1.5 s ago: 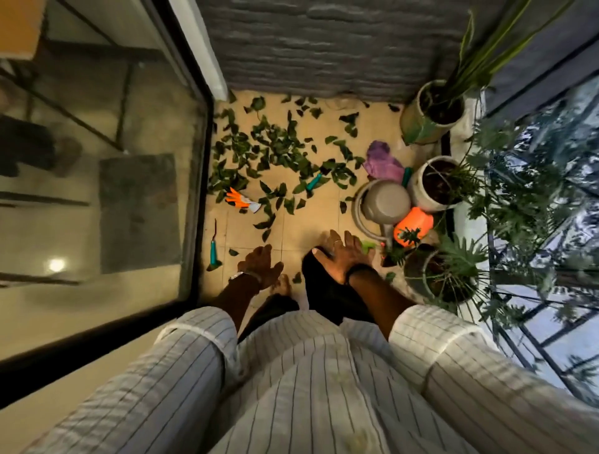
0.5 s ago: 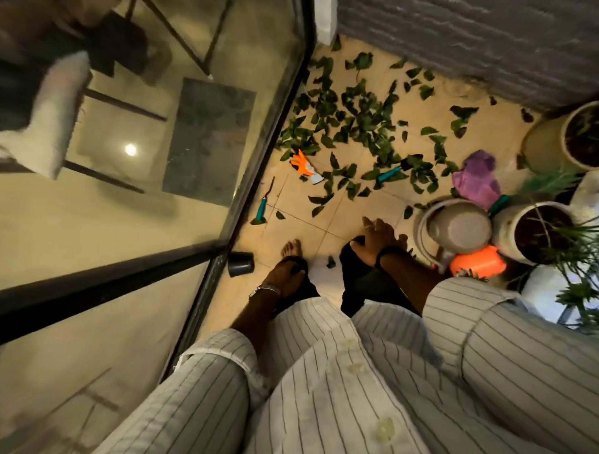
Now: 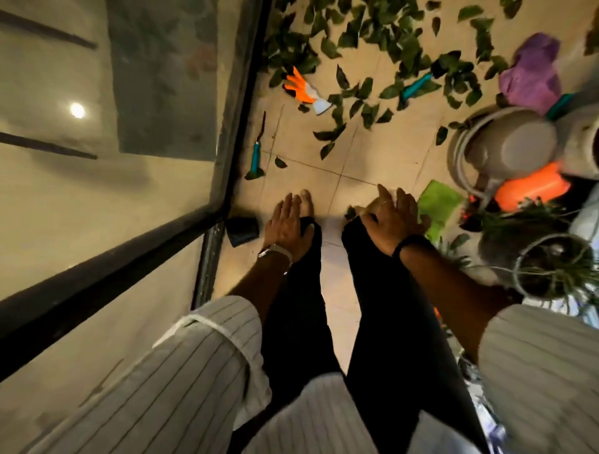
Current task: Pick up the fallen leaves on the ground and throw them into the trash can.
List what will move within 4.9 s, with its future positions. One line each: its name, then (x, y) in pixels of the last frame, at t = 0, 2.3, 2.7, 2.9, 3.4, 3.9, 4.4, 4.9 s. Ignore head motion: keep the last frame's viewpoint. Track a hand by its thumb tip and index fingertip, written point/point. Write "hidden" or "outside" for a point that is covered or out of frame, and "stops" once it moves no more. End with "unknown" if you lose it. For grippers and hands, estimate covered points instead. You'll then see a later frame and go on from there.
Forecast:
bunch of green leaves: hidden hidden (366, 205) (362, 215) (320, 191) (295, 181) (288, 185) (283, 188)
left hand: (311, 223)/(296, 195) (362, 212)/(369, 208) (373, 206)/(366, 214) (369, 205)/(363, 214) (314, 181)/(319, 187) (285, 174)/(297, 180) (267, 199)/(274, 202) (249, 174)/(242, 178)

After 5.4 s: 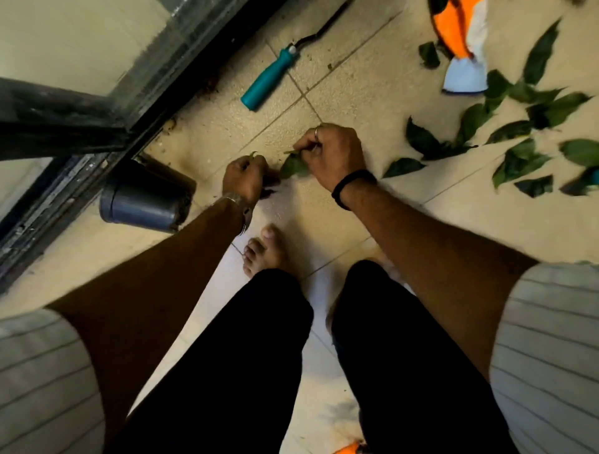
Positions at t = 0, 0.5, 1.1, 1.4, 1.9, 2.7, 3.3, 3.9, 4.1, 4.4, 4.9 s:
bunch of green leaves: (269, 178) (351, 170) (382, 169) (398, 168) (386, 181) (379, 194) (374, 196) (371, 198) (376, 196) (375, 191) (411, 203)
pointed dark green leaf: (421, 139) (421, 139) (421, 139) (421, 139) (421, 139) (421, 139) (393, 154) hidden hidden hidden hidden
left hand: (260, 162)/(270, 168) (347, 140)/(364, 148) (405, 132)/(425, 157) (395, 130)/(404, 160) (374, 147)/(396, 175) (367, 155)/(384, 185) (376, 159)/(389, 179) (367, 159)/(374, 191) (374, 156)/(379, 187) (372, 157)/(383, 173) (424, 170)/(409, 203)
right hand: (307, 151)/(298, 147) (362, 180)/(349, 162) (443, 180)/(432, 163) (437, 166)/(437, 147) (414, 181)/(411, 174) (422, 171)/(414, 155) (406, 166)/(401, 152) (411, 187)/(408, 179) (444, 158)/(451, 140) (388, 202)/(384, 195) (510, 198)/(517, 183)

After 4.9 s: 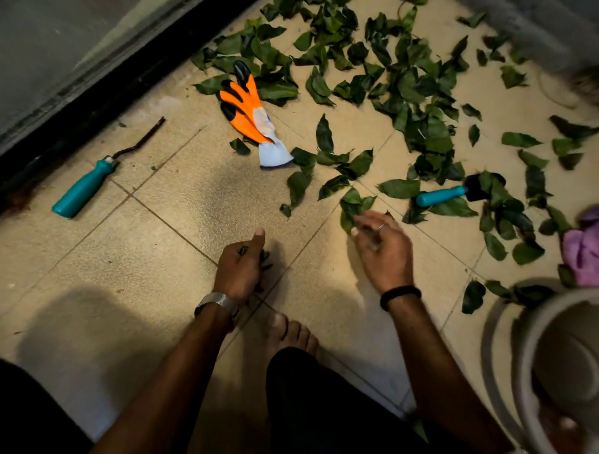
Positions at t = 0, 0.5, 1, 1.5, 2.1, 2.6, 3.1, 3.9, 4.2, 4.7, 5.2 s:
bunch of green leaves: (262, 263) (301, 266) (284, 271) (280, 274) (258, 255) (250, 260) (255, 265) (254, 261) (247, 260) (252, 264) (253, 268)
left hand: (261, 226)/(259, 264) (295, 232)/(311, 249) (275, 227)/(285, 260) (276, 230)/(282, 259) (248, 223)/(257, 246) (240, 223)/(248, 242) (242, 228)/(260, 236) (236, 223)/(256, 253) (235, 227)/(252, 249) (234, 229)/(252, 249) (241, 229)/(250, 246)
right hand: (361, 235)/(359, 220) (321, 253)/(325, 243) (339, 237)/(339, 219) (352, 234)/(354, 220) (319, 241)/(298, 231) (303, 209)/(295, 203) (271, 278)/(257, 265) (277, 238)/(269, 225) (311, 180)/(303, 157) (258, 261)/(245, 246) (334, 173)/(330, 163)

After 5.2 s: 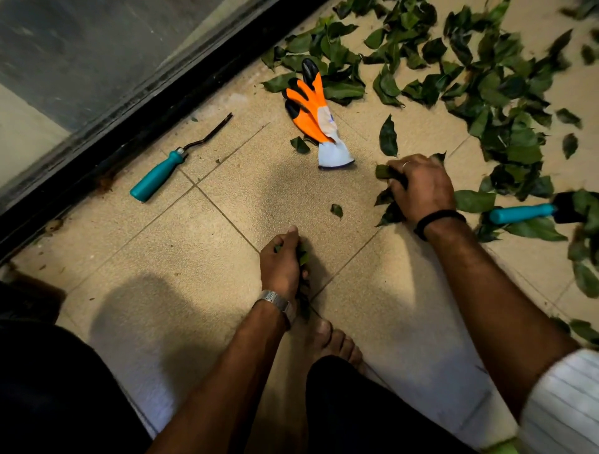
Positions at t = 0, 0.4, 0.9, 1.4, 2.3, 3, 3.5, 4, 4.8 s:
bunch of green leaves: (303, 270) (309, 273) (309, 271) (306, 272) (319, 274) (316, 286) (317, 281) (306, 278) (312, 280)
tiny green leaf: (336, 211) (336, 211) (336, 211) (336, 211) (336, 211) (336, 211) (336, 211) (336, 211) (308, 260)
left hand: (296, 228)/(303, 247) (299, 228)/(318, 248) (302, 232)/(314, 252) (289, 226)/(297, 258) (314, 232)/(317, 265) (307, 236)/(324, 251) (298, 231)/(301, 254) (301, 226)/(306, 244) (300, 224)/(315, 241)
right hand: (397, 179)/(393, 167) (314, 264)/(301, 249) (410, 186)/(405, 184) (348, 240)/(331, 229) (349, 257)/(333, 248) (327, 270)/(311, 256) (435, 210)/(426, 201) (319, 271)/(306, 253) (316, 252)/(307, 241)

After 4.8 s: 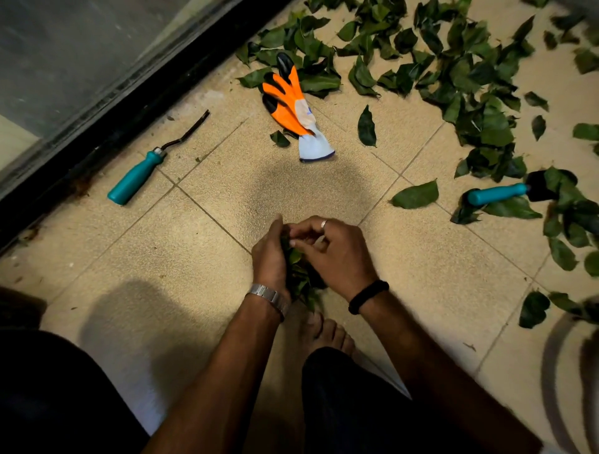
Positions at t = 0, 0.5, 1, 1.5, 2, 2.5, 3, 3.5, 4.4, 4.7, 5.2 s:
bunch of green leaves: (299, 271) (291, 265) (285, 256) (289, 255) (279, 248) (331, 253) (302, 254) (334, 266) (333, 264) (334, 264) (330, 268)
glossy dark green leaf: (463, 213) (463, 213) (463, 213) (463, 213) (463, 213) (463, 213) (463, 213) (463, 213) (424, 233) (430, 232) (430, 232)
left hand: (283, 217)/(300, 232) (269, 217)/(276, 237) (269, 211)/(278, 231) (267, 216)/(276, 230) (260, 212)/(268, 227) (326, 202)/(332, 234) (292, 219)/(295, 237) (332, 222)/(347, 242) (328, 217)/(334, 247) (336, 219)/(346, 243) (325, 220)/(329, 247)
right hand: (300, 242)/(291, 232) (334, 256)/(328, 250) (323, 261)/(307, 247) (322, 280)/(321, 271) (335, 272)/(333, 269) (327, 264)/(336, 268) (398, 215)/(395, 203) (345, 272)/(328, 254) (417, 245)/(425, 226) (395, 265)/(399, 260) (417, 249)/(417, 231)

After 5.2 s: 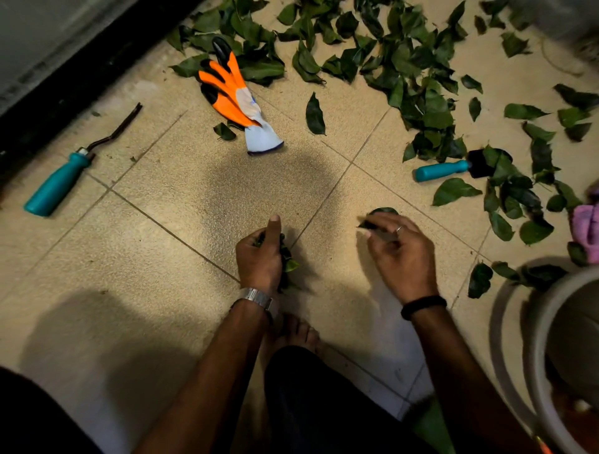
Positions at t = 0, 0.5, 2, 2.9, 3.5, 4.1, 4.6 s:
bunch of green leaves: (286, 263) (290, 260) (318, 254) (351, 277) (347, 275) (353, 286) (348, 284)
glossy dark green leaf: (379, 217) (354, 217) hidden hidden hidden hidden hidden
large pointed green leaf: (454, 191) (454, 191) (454, 191) (454, 191) (419, 223) hidden hidden
small green leaf: hidden hidden hidden hidden hidden (432, 223) (411, 223)
left hand: (277, 215)/(284, 241) (290, 222)/(298, 235) (311, 220)/(322, 237) (346, 235)/(356, 262) (352, 239)/(365, 256) (359, 244)/(361, 265) (357, 247)/(369, 258)
right hand: (370, 235)/(370, 217) (368, 214)/(367, 204) (381, 264)/(371, 248) (384, 263)/(377, 249) (421, 221)/(415, 214) (498, 226)/(497, 207) (417, 237)/(412, 226)

